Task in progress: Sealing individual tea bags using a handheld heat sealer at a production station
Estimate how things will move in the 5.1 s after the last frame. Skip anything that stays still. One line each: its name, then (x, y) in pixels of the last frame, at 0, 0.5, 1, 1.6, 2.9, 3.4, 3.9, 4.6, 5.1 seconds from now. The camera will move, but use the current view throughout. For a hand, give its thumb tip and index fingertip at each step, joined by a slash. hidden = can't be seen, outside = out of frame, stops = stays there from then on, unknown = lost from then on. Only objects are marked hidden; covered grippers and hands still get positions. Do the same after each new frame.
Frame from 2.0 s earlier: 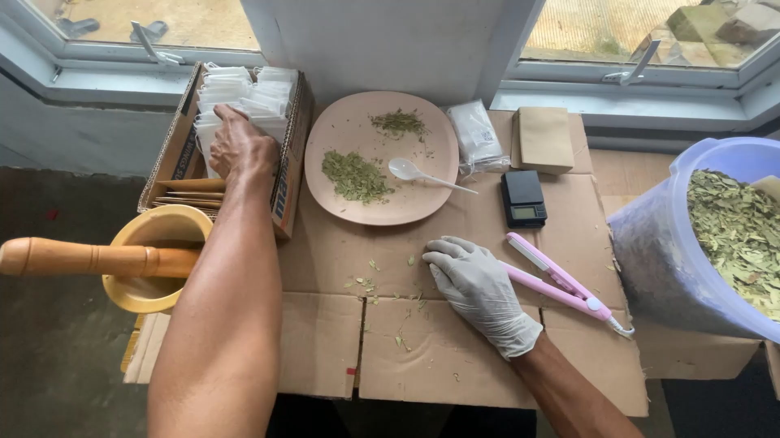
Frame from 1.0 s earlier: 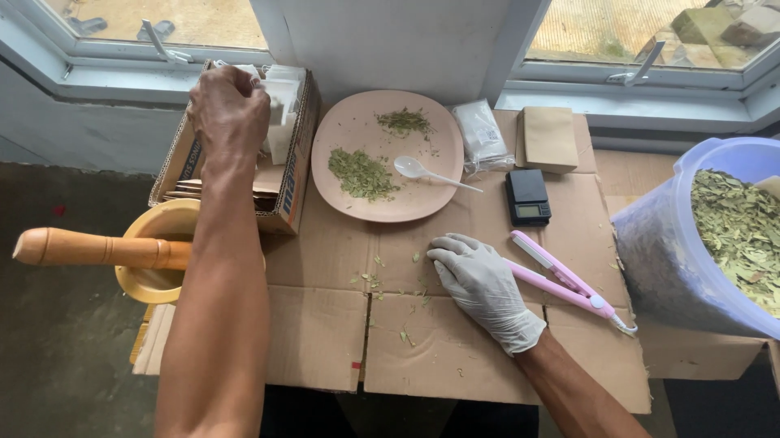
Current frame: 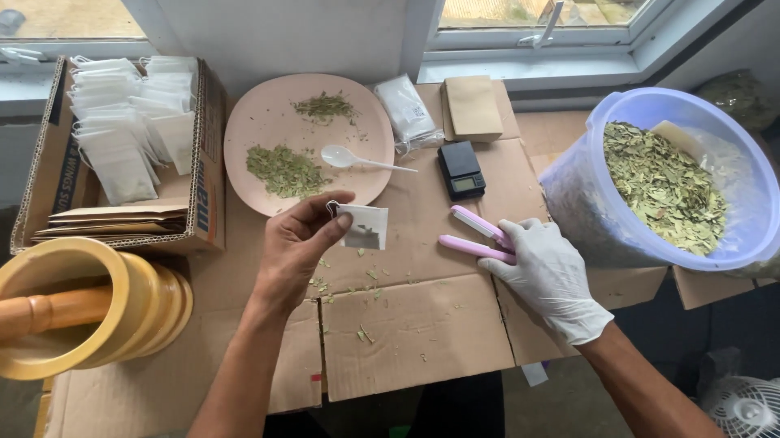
white filled tea bag: (363, 227) (374, 237) (372, 229) (380, 251) (387, 245) stops
pink handheld heat sealer: (490, 241) (472, 235) (418, 238) (415, 236) (418, 231) (412, 226) stops
left hand: (346, 223)/(341, 196) (363, 226)/(359, 193) (363, 233)/(322, 172) (370, 236)/(328, 175) (376, 237)/(381, 238) stops
right hand: (482, 266)/(502, 232) (470, 263)/(484, 212) (417, 268)/(427, 218) (416, 258)/(425, 227) (423, 243)/(426, 238) (421, 237)/(420, 245) stops

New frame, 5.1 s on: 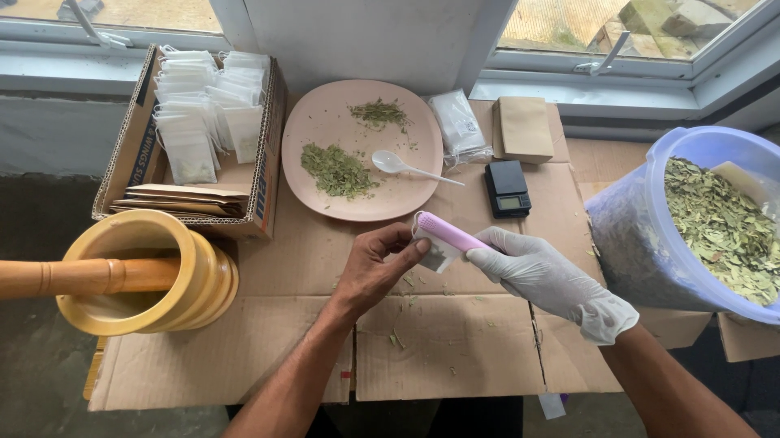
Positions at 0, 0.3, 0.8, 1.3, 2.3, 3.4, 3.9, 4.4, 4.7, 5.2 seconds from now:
white filled tea bag: (438, 252) (437, 253) (438, 253) (439, 254) (431, 240) (416, 229) (415, 228) stops
pink handheld heat sealer: (461, 238) (461, 240) (462, 239) (463, 240) (516, 228) (561, 254) (570, 253) (577, 258) stops
left hand: (433, 244)/(433, 243) (434, 245)/(433, 245) (435, 244)/(434, 244) (437, 245)/(439, 244) (426, 242)/(424, 246) (408, 225)/(411, 228) (406, 226)/(409, 225) (403, 225)/(406, 222) stops
right hand: (468, 250)/(468, 259) (467, 251)/(466, 259) (469, 250)/(469, 259) (468, 251)/(469, 261) (517, 243)/(509, 234) (536, 282)/(549, 240) (547, 274)/(567, 227) (572, 220)/(561, 191) (556, 147)/(541, 119) (536, 160)/(528, 143)

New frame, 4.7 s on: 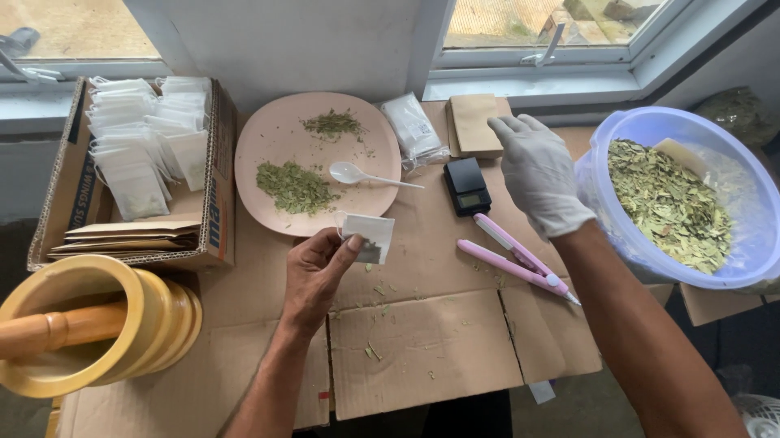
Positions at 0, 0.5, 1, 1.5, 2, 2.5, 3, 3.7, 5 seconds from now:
white filled tea bag: (368, 238) (367, 238) (374, 239) (394, 258) (397, 264) (386, 256) (418, 206) (398, 237) (415, 235)
brown kraft paper pouch: (475, 122) (479, 119) (486, 117) (480, 111) (382, 245) (388, 266) (382, 262) (382, 268) (392, 261)
left hand: (359, 236)/(365, 234) (357, 236)/(363, 233) (363, 241)/(368, 236) (380, 267)/(385, 267) (389, 270)/(388, 261) (388, 266)/(388, 258) (376, 266)/(386, 256) (366, 264)/(365, 233) (387, 261)/(408, 244)
right hand: (507, 143)/(490, 117) (492, 157)/(483, 141) (499, 137)/(498, 129) (506, 81)/(496, 90) (404, 229)/(391, 221) (385, 259)/(405, 247) (426, 202)/(427, 200) (410, 252)/(384, 238) (405, 259)/(410, 258)

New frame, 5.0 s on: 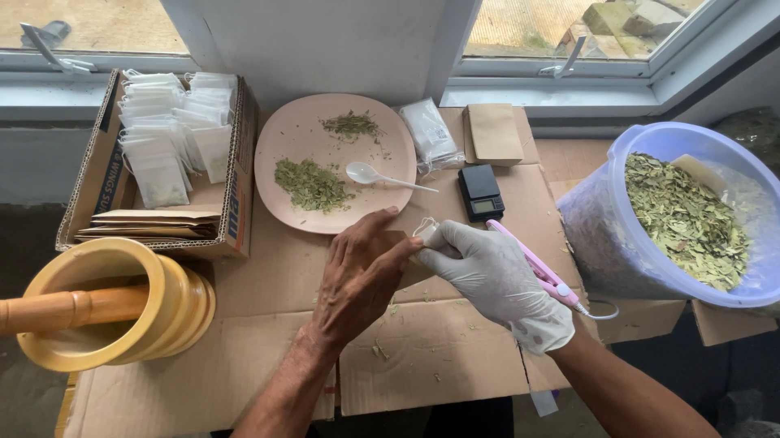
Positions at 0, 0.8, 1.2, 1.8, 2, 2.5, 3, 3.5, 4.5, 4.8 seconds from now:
white filled tea bag: (429, 236) (427, 234) (428, 232) (437, 236) (424, 240) (426, 240) (414, 245) (415, 250) (431, 244) (436, 242)
brown kraft paper pouch: (407, 260) (410, 264) (408, 271) (408, 270) (410, 270) (398, 258) (396, 265) (407, 275) (421, 280) (413, 262)
left hand: (402, 260)/(424, 244) (435, 290)/(402, 211) (423, 292)/(413, 221) (428, 296)/(393, 214) (424, 292)/(405, 222) (406, 265)/(385, 225) (410, 255)/(403, 237) (405, 260)/(411, 239) (444, 318)/(434, 224) (444, 279)/(426, 218)
right hand: (419, 259)/(424, 259) (424, 255)/(420, 257) (418, 263)/(422, 249) (439, 240)/(431, 237) (420, 268)/(413, 254) (423, 259)/(429, 258) (400, 263)/(409, 272) (414, 266)/(413, 269) (433, 271)/(433, 263) (430, 271)/(439, 263)

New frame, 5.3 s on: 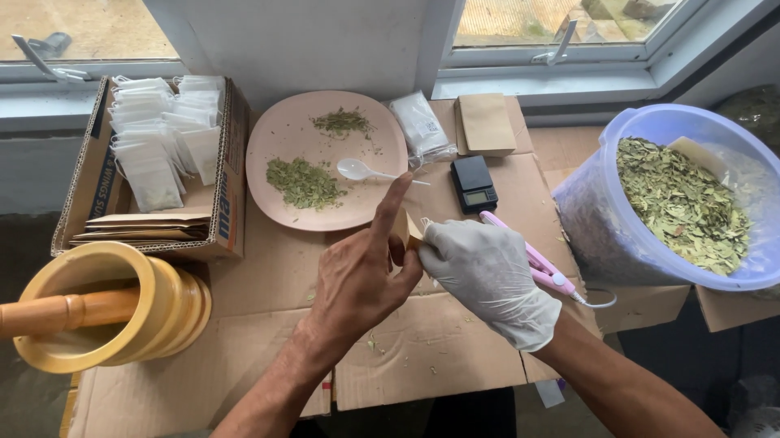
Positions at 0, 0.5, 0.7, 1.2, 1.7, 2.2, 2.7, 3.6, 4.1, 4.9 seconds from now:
white filled tea bag: hidden hidden hidden (403, 291) (431, 313) (405, 309) (418, 283) (444, 232) (430, 216) (415, 225)
brown kraft paper pouch: (407, 231) (374, 206) (380, 214) (400, 253) (405, 265) (408, 269) (415, 267) (408, 259) (401, 251) (389, 247)
left hand: (409, 256)/(404, 173) (411, 253)/(412, 167) (414, 258)/(401, 169) (375, 214)/(380, 208) (402, 241)/(382, 206) (386, 231)/(386, 221) (430, 295)/(428, 226) (429, 296)/(402, 214) (426, 281)/(383, 206) (420, 269)/(371, 205)
right hand: (418, 245)/(437, 252) (420, 239)/(434, 242) (423, 244)/(426, 249) (385, 267)/(384, 255) (400, 290)/(396, 270) (406, 279)/(400, 258) (418, 278)/(408, 245) (446, 242)/(451, 231) (426, 238)/(436, 217) (415, 243)/(412, 229)

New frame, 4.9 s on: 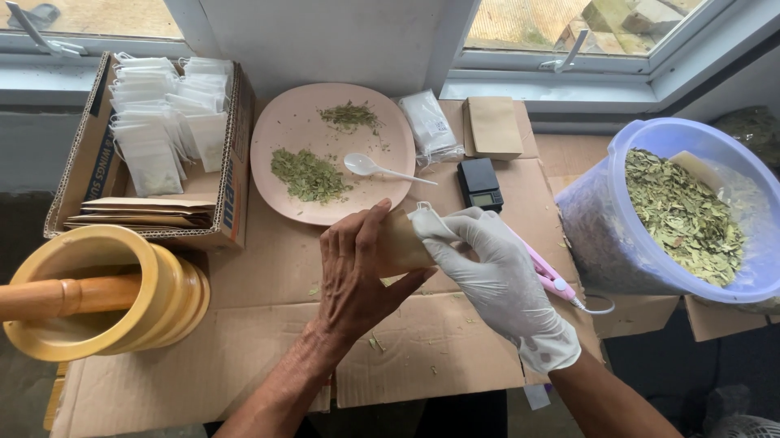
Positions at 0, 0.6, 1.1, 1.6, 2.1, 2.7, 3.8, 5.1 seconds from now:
white filled tea bag: (429, 224) (426, 234) (421, 268) (430, 278) (420, 291) (418, 285) hidden hidden
brown kraft paper pouch: (401, 245) (398, 246) (404, 251) (413, 266) (400, 291) (405, 292) (398, 300) (413, 285)
left hand: (430, 268)/(387, 201) (425, 266)/(391, 205) (408, 258)/(407, 230) (415, 278)/(438, 241) (432, 305)/(456, 270) (428, 306)/(446, 277) (427, 318)/(450, 280) (426, 307)/(437, 269)
right hand: (428, 241)/(425, 227) (412, 257)/(415, 242) (425, 256)/(415, 251) (441, 292)/(436, 284) (435, 302)/(421, 295) (429, 293)/(417, 292) (422, 300)/(427, 311) (442, 298)/(444, 298)

